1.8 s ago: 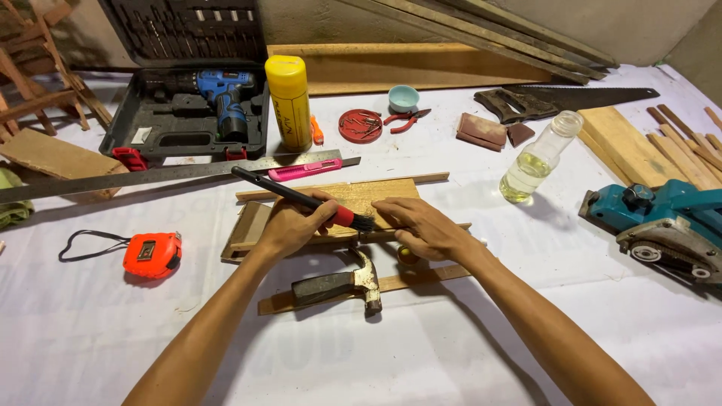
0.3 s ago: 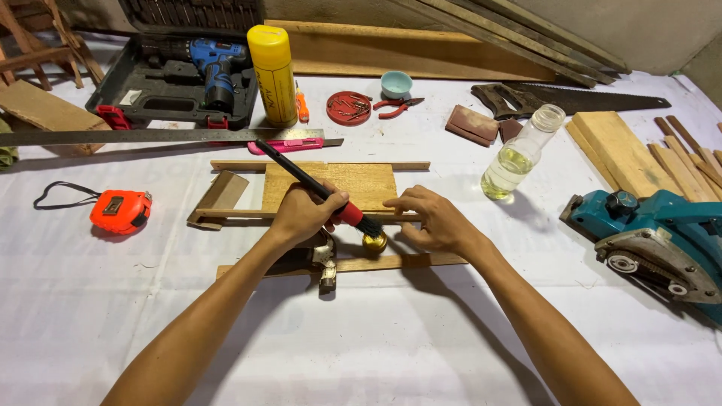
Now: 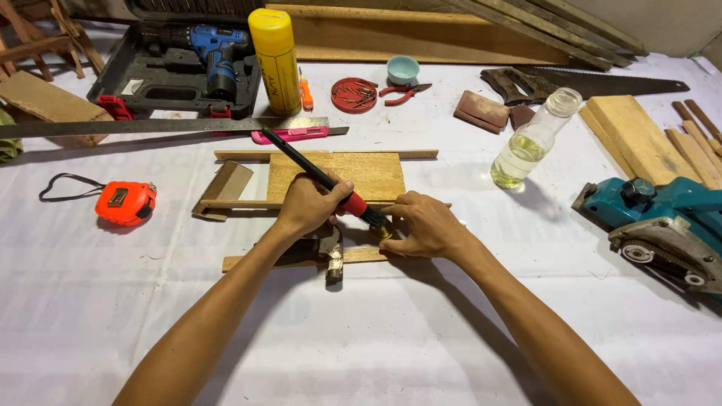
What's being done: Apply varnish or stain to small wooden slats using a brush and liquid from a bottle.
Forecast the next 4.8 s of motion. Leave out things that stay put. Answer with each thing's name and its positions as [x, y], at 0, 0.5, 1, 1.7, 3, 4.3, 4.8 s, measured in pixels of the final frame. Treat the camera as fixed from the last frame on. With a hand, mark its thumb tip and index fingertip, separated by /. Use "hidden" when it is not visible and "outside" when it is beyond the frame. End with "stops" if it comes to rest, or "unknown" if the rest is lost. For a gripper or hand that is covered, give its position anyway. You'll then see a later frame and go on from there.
black brush with red collar: [325, 180] [313, 155] [342, 110] [251, 125] [288, 122] [316, 149] [322, 156]
left hand: [351, 184]/[344, 193] [333, 148]/[336, 168] [366, 109]/[364, 123] [275, 123]/[279, 135] [313, 121]/[316, 130] [345, 148]/[347, 155] [347, 157]/[350, 165]
right hand: [384, 248]/[385, 214] [402, 213]/[402, 194] [401, 176]/[406, 122] [322, 189]/[312, 137] [353, 190]/[349, 140] [384, 186]/[379, 158] [376, 200]/[368, 170]

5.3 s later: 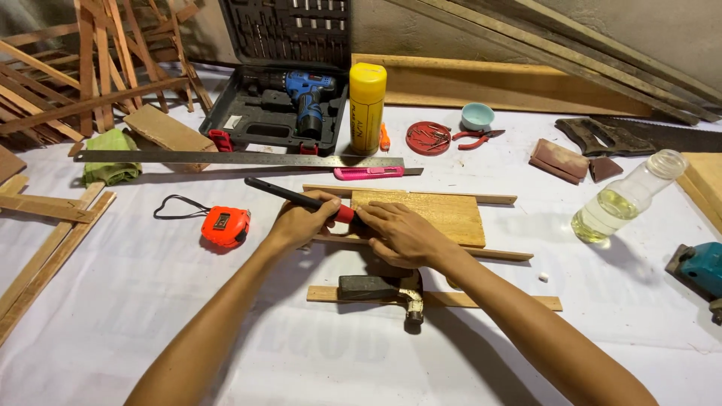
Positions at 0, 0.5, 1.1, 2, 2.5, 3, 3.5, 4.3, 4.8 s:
black brush with red collar: [307, 202] [330, 186] [317, 150] [288, 200] [390, 203] [427, 225] [433, 200] [434, 153] [326, 162]
left hand: [337, 202]/[337, 205] [354, 192]/[354, 202] [340, 154]/[342, 165] [316, 201]/[319, 209] [417, 212]/[411, 219] [457, 241]/[443, 245] [463, 206]/[456, 216] [457, 157]/[451, 166] [350, 164]/[348, 171]
right hand: [371, 242]/[361, 207] [389, 232]/[371, 210] [369, 190]/[358, 170] [368, 233]/[347, 217] [466, 267]/[438, 235] [499, 290]/[465, 256] [517, 269]/[487, 230] [487, 207]/[472, 182] [390, 206]/[376, 185]

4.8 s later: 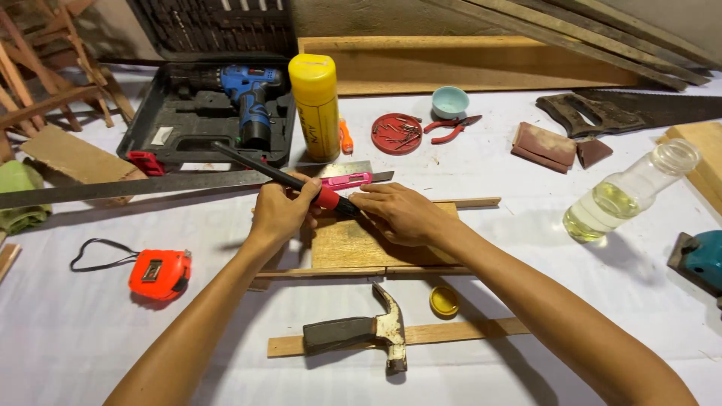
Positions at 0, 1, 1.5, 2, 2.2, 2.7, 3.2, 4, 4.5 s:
black brush with red collar: [289, 180] [422, 206] [317, 225] [251, 218] [264, 203] [257, 151] [274, 177] [401, 258] [398, 258]
left hand: [318, 181]/[317, 188] [453, 217]/[450, 216] [351, 233]/[349, 231] [287, 228]/[294, 229] [293, 213]/[299, 216] [290, 157]/[295, 164] [316, 191]/[323, 195] [439, 276]/[431, 273] [440, 277]/[434, 273]
right hand: [370, 221]/[352, 199] [502, 261]/[473, 237] [403, 278]/[377, 250] [353, 263]/[319, 247] [352, 252]/[323, 235] [347, 203]/[316, 178] [402, 244]/[350, 214] [496, 310]/[455, 281] [504, 313]/[462, 283]

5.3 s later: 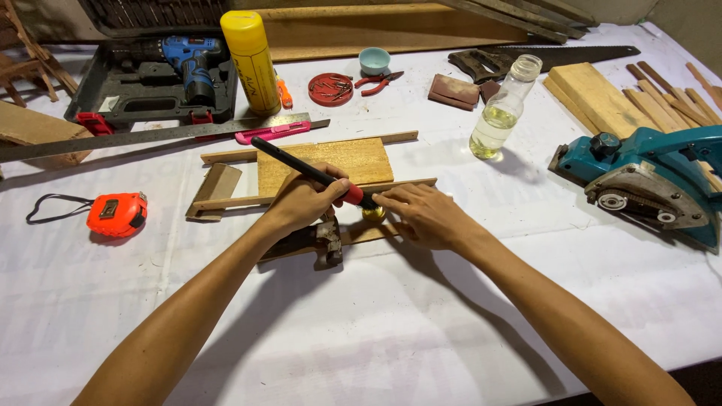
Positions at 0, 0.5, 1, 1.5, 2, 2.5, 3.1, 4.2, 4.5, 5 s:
black brush with red collar: [317, 174] [315, 105] [321, 104] [230, 123] [177, 123] [316, 113] [271, 131] [261, 149] [316, 173] [316, 165]
left hand: [348, 182]/[344, 182] [349, 105]/[351, 111] [348, 106]/[349, 109] [260, 123]/[264, 124] [217, 121]/[224, 122] [345, 112]/[348, 110] [297, 129]/[300, 126] [297, 149]/[301, 155] [345, 182]/[344, 185] [349, 171]/[349, 176]
right hand: [400, 224]/[375, 197] [415, 157]/[387, 118] [401, 142]/[376, 119] [317, 148]/[293, 132] [289, 151]/[258, 130] [394, 147]/[365, 112] [344, 161]/[320, 134] [354, 176]/[320, 168] [395, 211]/[364, 200] [400, 203]/[372, 190]

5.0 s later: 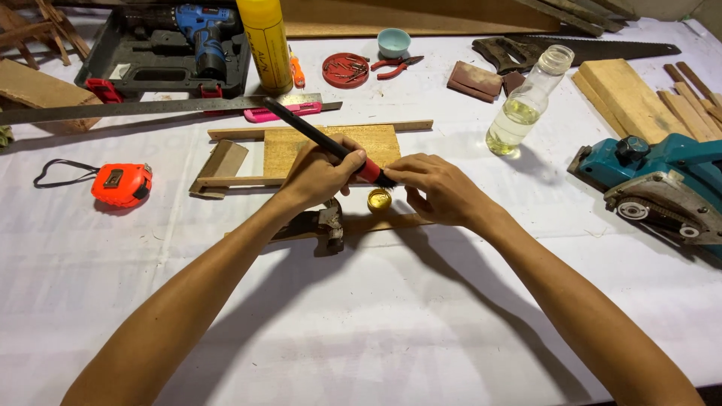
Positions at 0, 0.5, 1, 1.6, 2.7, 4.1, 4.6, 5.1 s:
black brush with red collar: [331, 144] [328, 117] [350, 116] [345, 82] [342, 110] [370, 162] [365, 125] [372, 84]
left hand: [364, 153]/[363, 158] [360, 124]/[363, 135] [377, 111]/[381, 121] [372, 72]/[373, 82] [364, 103]/[367, 108] [383, 178]/[373, 165] [373, 124]/[375, 116] [369, 68]/[372, 67]
right hand: [413, 190]/[385, 175] [419, 176]/[388, 154] [426, 156]/[403, 137] [409, 118]/[391, 99] [410, 143]/[387, 125] [416, 185]/[420, 166] [425, 132]/[416, 106] [423, 79]/[416, 65]

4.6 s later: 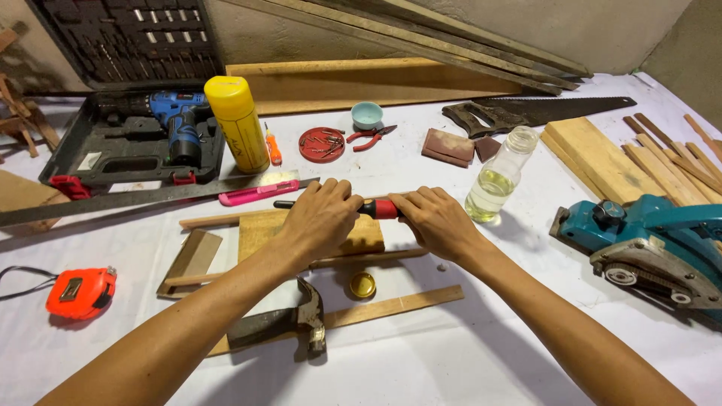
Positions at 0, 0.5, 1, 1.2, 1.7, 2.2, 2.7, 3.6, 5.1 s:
black brush with red collar: [344, 206] [349, 160] [353, 166] [349, 165] stops
yellow bottle cap: [362, 285] [362, 285] [362, 285] [362, 285] [362, 285] [357, 281] [363, 278] [461, 179] hidden
left hand: [351, 215]/[351, 206] [344, 149]/[347, 148] [347, 162]/[352, 146] [341, 172]/[342, 151] [339, 240]/[340, 216] [357, 310]/[344, 275] [366, 299]/[356, 274] [469, 196]/[461, 172] [525, 105]/[518, 100]
right hand: [404, 219]/[392, 194] [398, 155]/[390, 143] [391, 162]/[385, 141] [394, 168]/[390, 141] [380, 242]/[375, 224] [377, 288]/[384, 286] [380, 288]/[382, 278] [501, 198]/[503, 185] [507, 148]/[518, 126]

